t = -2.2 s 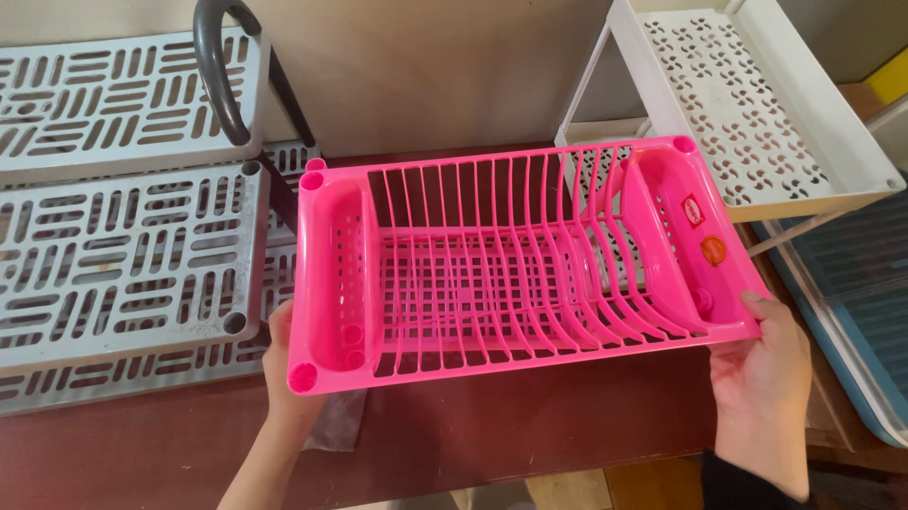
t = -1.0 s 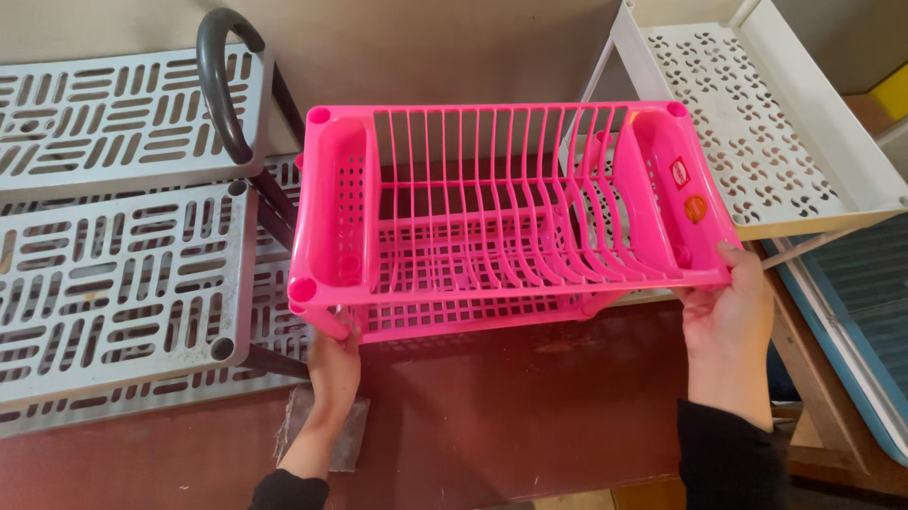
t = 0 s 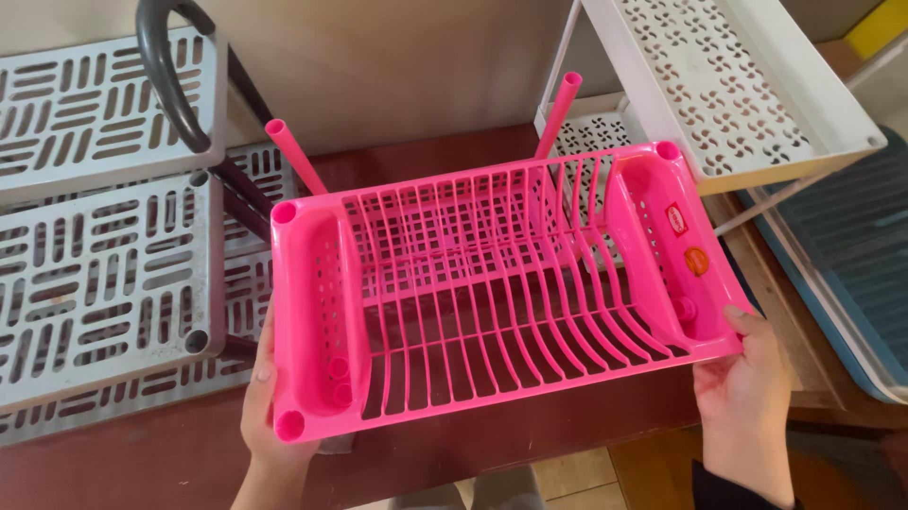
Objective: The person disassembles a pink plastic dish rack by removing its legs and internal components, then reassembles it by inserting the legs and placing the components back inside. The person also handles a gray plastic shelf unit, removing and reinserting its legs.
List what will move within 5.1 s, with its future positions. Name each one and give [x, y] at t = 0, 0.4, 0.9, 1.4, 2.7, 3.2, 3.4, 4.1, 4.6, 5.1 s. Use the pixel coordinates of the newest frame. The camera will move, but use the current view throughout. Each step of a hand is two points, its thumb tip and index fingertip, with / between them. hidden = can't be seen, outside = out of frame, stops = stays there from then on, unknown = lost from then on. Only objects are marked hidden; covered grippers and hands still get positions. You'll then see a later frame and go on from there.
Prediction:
pink slatted dish rack tray: [499, 290] [500, 348] [533, 389] [574, 376] [629, 360] stops
pink plastic tube leg: [308, 297] [308, 297] [308, 297] [308, 297] [308, 297] [315, 303] [314, 298] [311, 305] [317, 308] [330, 309]
left hand: [266, 365]/[288, 297] [312, 410]/[303, 350] [393, 430]/[385, 389] [463, 406]/[454, 381] [357, 326]/[301, 305] [340, 324]/[330, 310] [337, 318]/[317, 297] [335, 305]/[330, 301] [338, 299]/[338, 320] [358, 318]/[345, 327]
right hand: [736, 316]/[729, 300] [716, 364]/[713, 323] [676, 391]/[675, 373] [710, 383]/[708, 351] [500, 319]/[499, 294] [473, 303]/[470, 287] [474, 303]/[472, 288] [475, 303]/[476, 291] [466, 308]/[478, 294] [468, 310]/[480, 298]

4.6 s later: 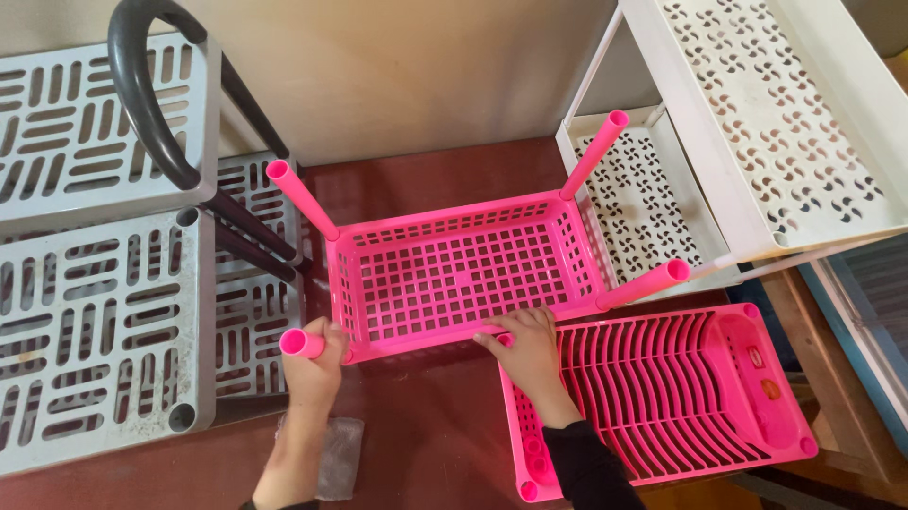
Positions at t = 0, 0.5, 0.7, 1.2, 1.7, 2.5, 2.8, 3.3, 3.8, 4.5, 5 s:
pink plastic tube leg: [312, 344] [327, 346] [330, 326] [425, 356] [637, 397] [640, 425] stops
pink plastic tube leg: [643, 286] [643, 286] [643, 286] [643, 286] [643, 286] [643, 286] [637, 290] [629, 286] [630, 282] [630, 385] [613, 368]
left hand: [337, 326]/[337, 349] [359, 348]/[344, 359] [364, 325]/[348, 343] [413, 335]/[442, 323] [526, 403]/[495, 333] [527, 369]/[502, 317] [530, 365]/[493, 322] [569, 365]/[562, 305] [571, 367]/[563, 304] [542, 367]/[545, 324] [635, 418]/[614, 364]
right hand: [476, 337]/[489, 322] [478, 339]/[491, 325] [479, 340]/[493, 324] [472, 383]/[476, 340] [638, 410]/[628, 384] [596, 316]/[627, 288] [592, 310]/[612, 305] [593, 301]/[597, 298] [598, 305]/[597, 296] [664, 389]/[648, 375] [607, 422]/[602, 388]

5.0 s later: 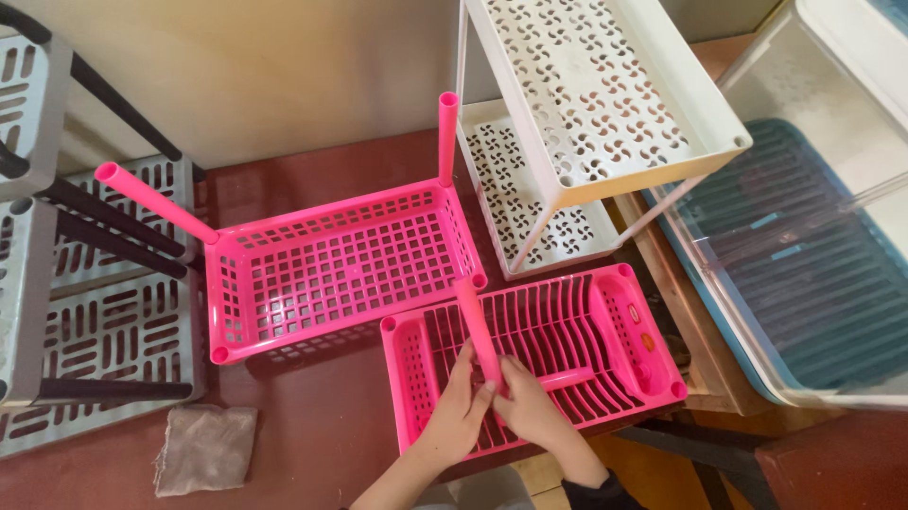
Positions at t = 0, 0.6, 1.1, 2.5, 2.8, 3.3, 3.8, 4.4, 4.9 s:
pink plastic tube leg: [480, 337] [533, 374] [502, 378] stops
pink plastic tube leg: [447, 139] [447, 139] [447, 139] [454, 144] [458, 147] [459, 140] [474, 321] [513, 366] [510, 342]
left hand: [492, 381]/[474, 332] [491, 395]/[507, 369] [408, 348]/[400, 310] [381, 328]/[377, 316] [383, 329]/[377, 318] [384, 331]/[378, 320] [377, 331]/[372, 310] [406, 355]/[400, 324] [383, 370]/[374, 333]
right hand: [487, 392]/[485, 361] [572, 383]/[577, 377] [520, 345]/[517, 332] [445, 187]/[464, 171] [443, 182]/[462, 175] [448, 182]/[462, 175] [505, 330]/[488, 309] [552, 369]/[522, 356] [449, 347]/[434, 309]

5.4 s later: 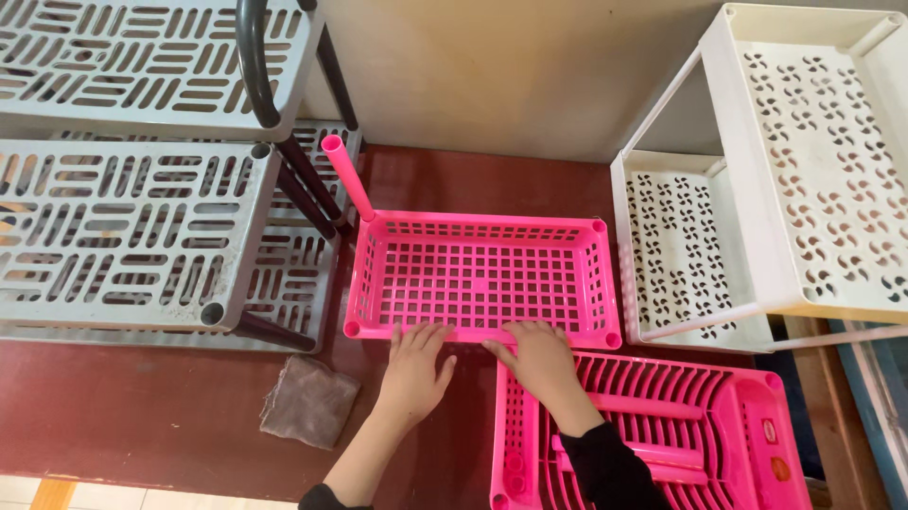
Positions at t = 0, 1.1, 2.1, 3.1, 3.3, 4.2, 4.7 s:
pink plastic tube leg: [349, 177] [353, 178] [348, 179] [352, 171] [397, 175] [607, 377] [627, 404]
left hand: [451, 360]/[447, 326] [362, 193]/[352, 188] [357, 195]/[356, 178] [360, 187]/[358, 163] [404, 196]/[396, 174] [555, 395]/[568, 369] [565, 400]/[584, 377]
right hand: [485, 347]/[506, 325] [454, 349]/[477, 323] [454, 347]/[478, 323] [455, 345]/[477, 321] [454, 342]/[478, 320] [647, 388]/[656, 367] [664, 432]/[669, 408]

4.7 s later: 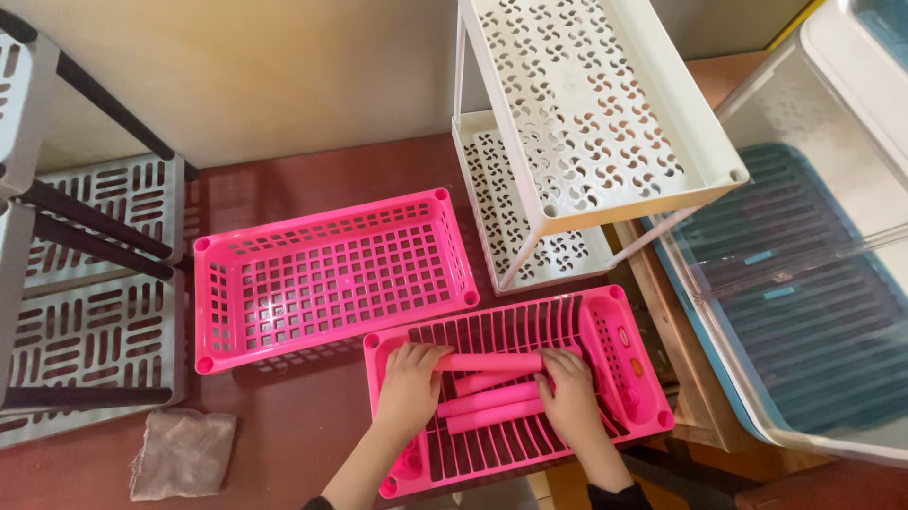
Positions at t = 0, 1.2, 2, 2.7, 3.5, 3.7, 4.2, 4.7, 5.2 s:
pink slatted dish rack tray: [514, 390] [516, 391] [500, 396] [409, 405] [355, 358] [349, 348] [343, 336] [328, 276] [329, 269]
pink plastic tube leg: [499, 361] [328, 301] stops
left hand: [434, 375]/[447, 348] [390, 410]/[358, 372] [376, 422]/[364, 393] [275, 450]/[263, 415] [207, 413]/[197, 377] [200, 400]/[192, 362] [203, 384]/[176, 346] [189, 341]/[173, 305] [199, 329]/[180, 297]
right hand: [541, 377]/[541, 353] [625, 354]/[643, 322] [622, 357]/[633, 331] [545, 363]/[554, 335] [502, 343]/[511, 306] [496, 346]/[502, 311] [485, 358]/[495, 297] [483, 295]/[486, 258] [470, 283]/[475, 247]

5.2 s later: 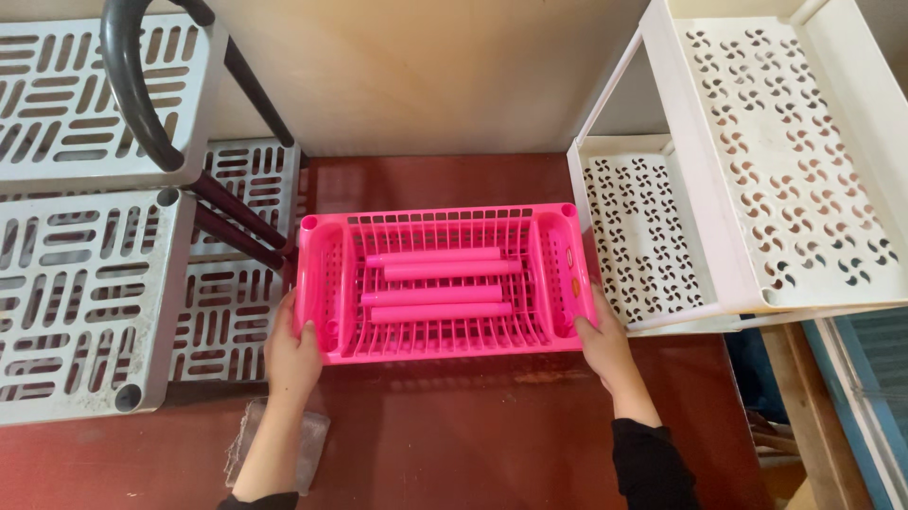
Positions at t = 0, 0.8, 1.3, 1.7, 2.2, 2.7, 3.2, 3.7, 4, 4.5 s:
pink slatted dish rack tray: [441, 285] [453, 324] [454, 348] [455, 352] [454, 354] stops
pink perforated basket tray: [441, 290] [453, 327] [454, 351] [455, 355] [454, 357] stops
left hand: [307, 324]/[293, 290] [312, 363]/[299, 317] [312, 386]/[297, 342] [308, 393]/[295, 349] [310, 397]/[294, 346] [323, 341]/[306, 305] [321, 323]/[314, 283] stops
right hand: [578, 319]/[586, 281] [588, 368]/[597, 330] [591, 397]/[604, 355] [596, 387]/[607, 362] [595, 392]/[609, 347] [580, 338]/[610, 287] [594, 319]/[594, 268] [592, 319]/[593, 267] [589, 319]/[591, 268] [585, 325]/[591, 274]

